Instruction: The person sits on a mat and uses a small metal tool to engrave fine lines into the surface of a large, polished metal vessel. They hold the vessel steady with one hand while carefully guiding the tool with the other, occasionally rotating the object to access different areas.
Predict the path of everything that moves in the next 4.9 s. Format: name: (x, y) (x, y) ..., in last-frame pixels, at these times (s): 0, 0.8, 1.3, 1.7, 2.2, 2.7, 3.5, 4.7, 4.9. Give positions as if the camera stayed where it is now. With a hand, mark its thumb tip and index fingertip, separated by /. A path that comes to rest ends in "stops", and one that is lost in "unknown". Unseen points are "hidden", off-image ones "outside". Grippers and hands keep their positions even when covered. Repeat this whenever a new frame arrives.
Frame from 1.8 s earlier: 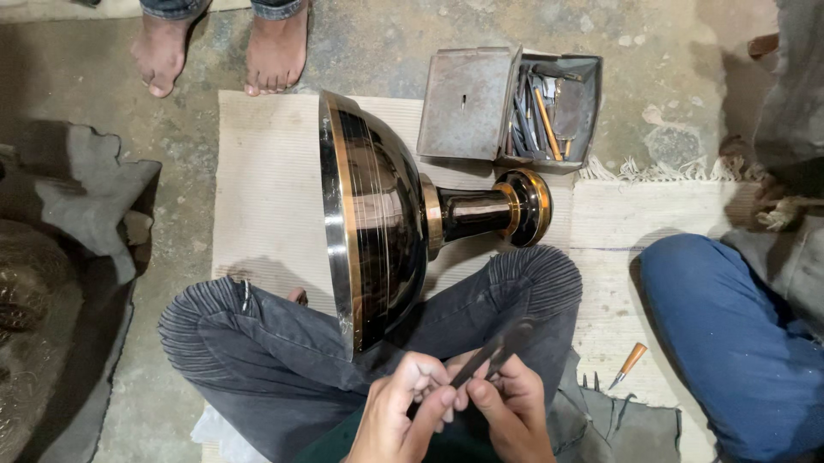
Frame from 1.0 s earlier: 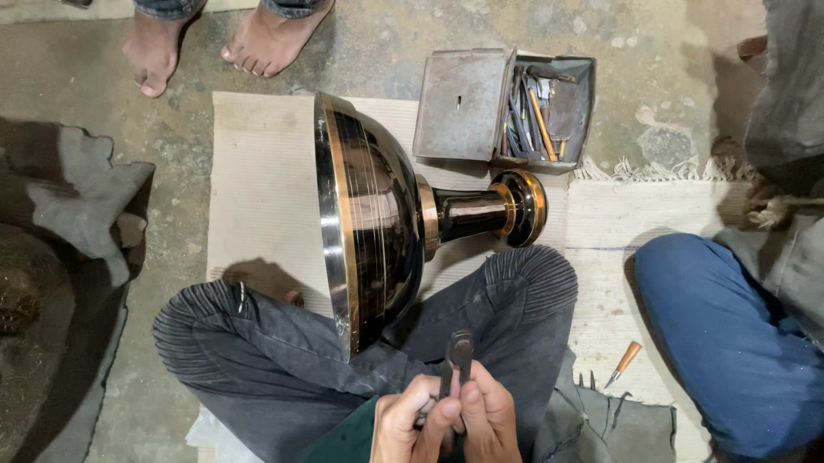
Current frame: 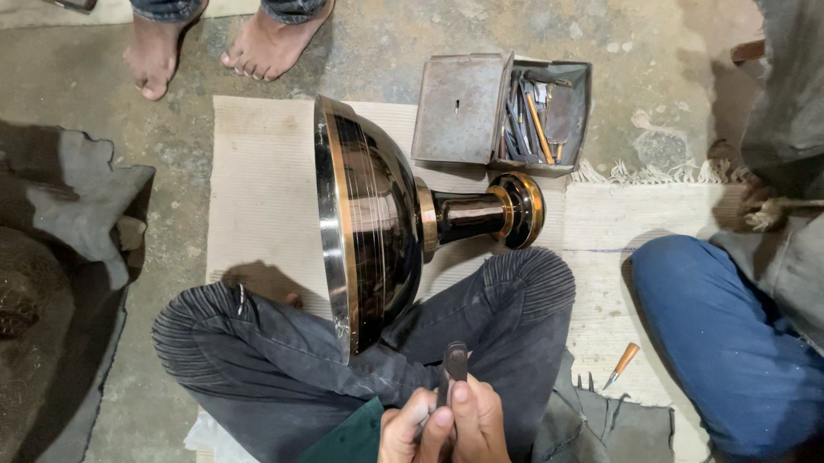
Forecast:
large black and gold metal vessel: (394, 224) (394, 224) (393, 212) (391, 211) (388, 234) (375, 220) (375, 214) stops
dark metal divider engraving tool: (451, 383) (474, 290) (444, 207) (449, 202) (429, 191) (432, 171) (457, 174) (462, 172) (464, 175)
left hand: (441, 411)/(427, 397) (415, 337)/(373, 303) (381, 293)/(372, 270) (381, 290)/(374, 273) (379, 292)/(379, 280) (382, 296)/(380, 287) (382, 291)/(382, 277) (379, 289)/(376, 280) (378, 289)/(375, 278)
right hand: (462, 391)/(444, 371) (468, 297)/(480, 278) (437, 214)/(444, 196) (439, 211)/(450, 189) (413, 200)/(432, 179) (448, 179)/(409, 205) (514, 166)/(444, 207) (524, 166)/(451, 201) (527, 167)/(451, 202)

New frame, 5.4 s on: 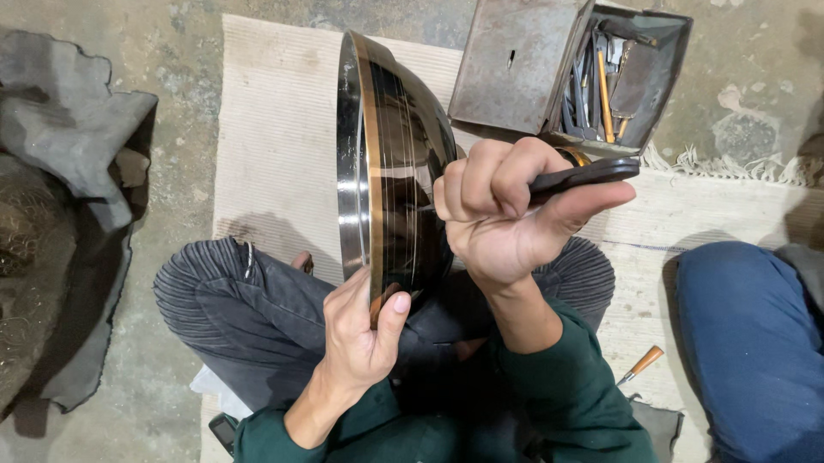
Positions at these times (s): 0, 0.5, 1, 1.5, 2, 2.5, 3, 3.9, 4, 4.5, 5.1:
large black and gold metal vessel: (407, 183) (410, 183) (409, 186) (410, 185) (407, 196) (404, 206) (396, 209) stops
dark metal divider engraving tool: (541, 184) (543, 185) (540, 185) (543, 185) (541, 182) (530, 169) (496, 188) (495, 182) (498, 188) (501, 202) (498, 200)
left hand: (407, 291)/(399, 265) (407, 291)/(401, 275) (408, 293)/(402, 275) (409, 290)/(398, 288) (404, 295)/(403, 281) (400, 304)/(400, 291) (395, 302)/(395, 288) (393, 302)/(400, 282) (394, 302)/(399, 280) (397, 297)/(401, 279) (395, 293)/(397, 272)
right hand: (641, 195)/(516, 207) (639, 196)/(517, 208) (630, 198)/(517, 207) (630, 202)/(516, 212) (536, 180)/(497, 206) (519, 145)/(494, 167) (453, 184)/(455, 186) (458, 175)/(548, 155) (449, 178)/(548, 163) (456, 182)/(567, 159) (469, 178)/(556, 185)

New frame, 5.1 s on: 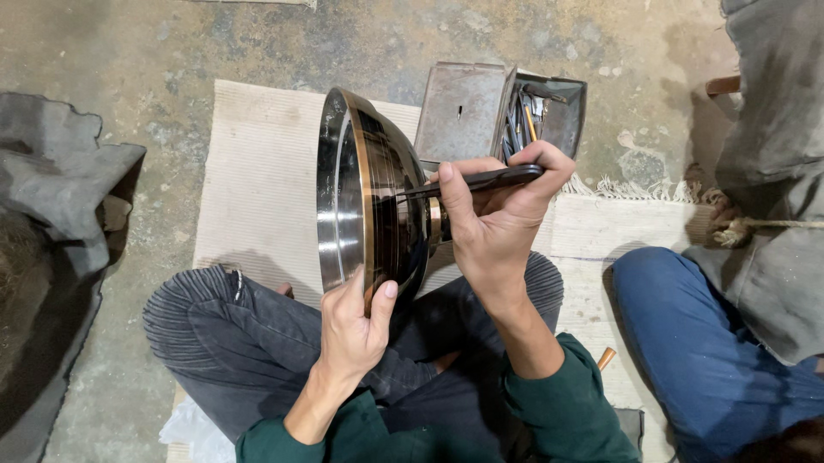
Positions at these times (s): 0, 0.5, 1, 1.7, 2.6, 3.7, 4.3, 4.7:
dark metal divider engraving tool: (472, 181) (475, 213) (475, 228) (468, 255) (471, 191) (471, 202) (471, 212) (471, 241)
left hand: (393, 279)/(391, 267) (391, 279)/(389, 270) (389, 316)/(382, 296) (387, 284)/(382, 276) (391, 310)/(381, 308) (389, 299)/(384, 285) (386, 304)/(379, 292) (386, 282)/(383, 269)
right hand: (450, 168)/(510, 165) (454, 199)/(513, 202) (453, 214)/(510, 218) (444, 240)/(499, 253) (447, 178)/(502, 180) (445, 188)/(501, 194) (445, 201)/(500, 204) (444, 226)/(501, 236)

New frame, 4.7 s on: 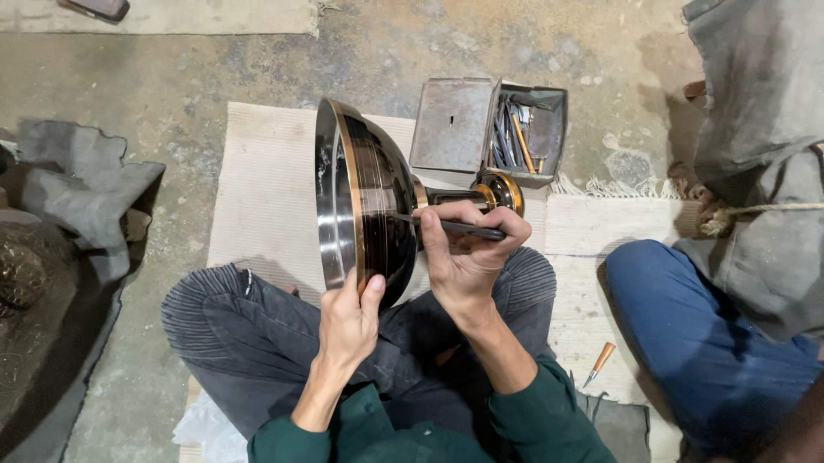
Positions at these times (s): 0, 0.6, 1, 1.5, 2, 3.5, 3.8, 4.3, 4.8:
dark metal divider engraving tool: (451, 226) (453, 228) (451, 243) (451, 222) (436, 151) (445, 181) (442, 170) (447, 183) (443, 193)
left hand: (379, 277)/(377, 268) (382, 299)/(377, 286) (379, 265)/(379, 261) (378, 294)/(377, 284) (379, 306)/(376, 295) (373, 296)/(367, 300) (373, 299)/(370, 300) (375, 299)/(373, 298) (377, 296)/(370, 291)
right hand: (427, 215)/(476, 219) (429, 218)/(478, 220) (429, 233)/(478, 239) (430, 212)/(477, 212) (414, 144)/(457, 134) (420, 176)/(474, 162) (420, 166)/(469, 150) (424, 172)/(517, 132) (421, 183)/(473, 180)

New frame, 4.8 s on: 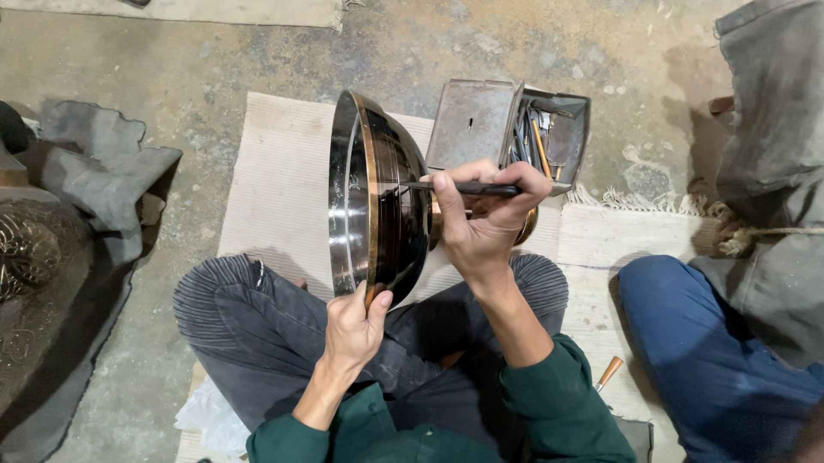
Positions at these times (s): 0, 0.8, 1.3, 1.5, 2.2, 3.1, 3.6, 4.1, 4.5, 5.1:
dark metal divider engraving tool: (463, 188) (461, 199) (462, 205) (466, 192) (463, 188) (464, 225) (464, 171) (464, 178) (464, 214) (461, 211)
left hand: (390, 289)/(383, 285) (386, 275)/(382, 271) (391, 264)/(387, 262) (391, 266)/(385, 264) (387, 279)/(383, 273) (390, 261)/(385, 259) (390, 274)/(384, 261) (392, 275)/(388, 263) (387, 261)/(385, 256) (382, 282)/(377, 282)
right hand: (442, 177)/(494, 175) (443, 188)/(492, 190) (443, 192)/(493, 195) (447, 182)/(498, 181) (445, 177)/(496, 177) (442, 215)/(493, 223) (444, 162)/(492, 157) (443, 169)/(492, 168) (440, 203)/(491, 208) (440, 201)/(489, 205)

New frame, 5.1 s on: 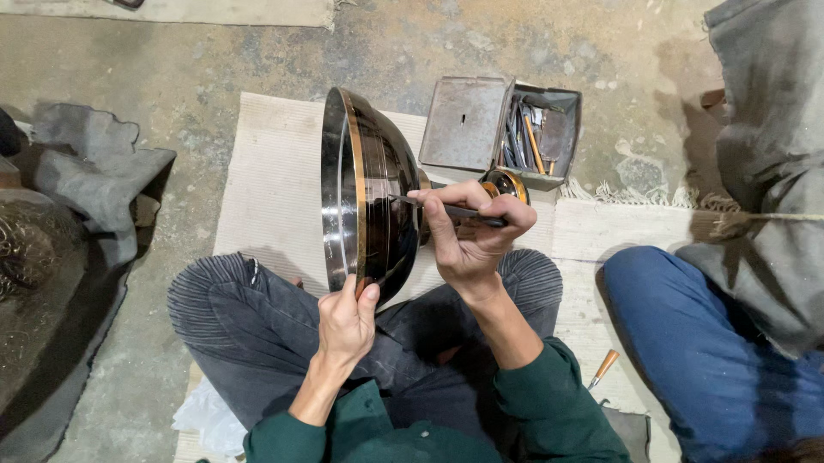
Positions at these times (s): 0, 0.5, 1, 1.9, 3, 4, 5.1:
dark metal divider engraving tool: (452, 210) (455, 233) (454, 232) (457, 221) (454, 188) (451, 219) (453, 234)
left hand: (375, 283)/(371, 283) (377, 254)/(374, 256) (373, 274)/(372, 264) (378, 263)/(377, 267) (376, 274)/(375, 261) (374, 275)/(373, 265) (373, 278)/(368, 260)
right hand: (431, 200)/(479, 204) (432, 224)/(481, 232) (428, 221)/(477, 231) (435, 212)/(485, 216) (434, 181)/(484, 183) (428, 209)/(476, 216) (430, 223)/(477, 233)

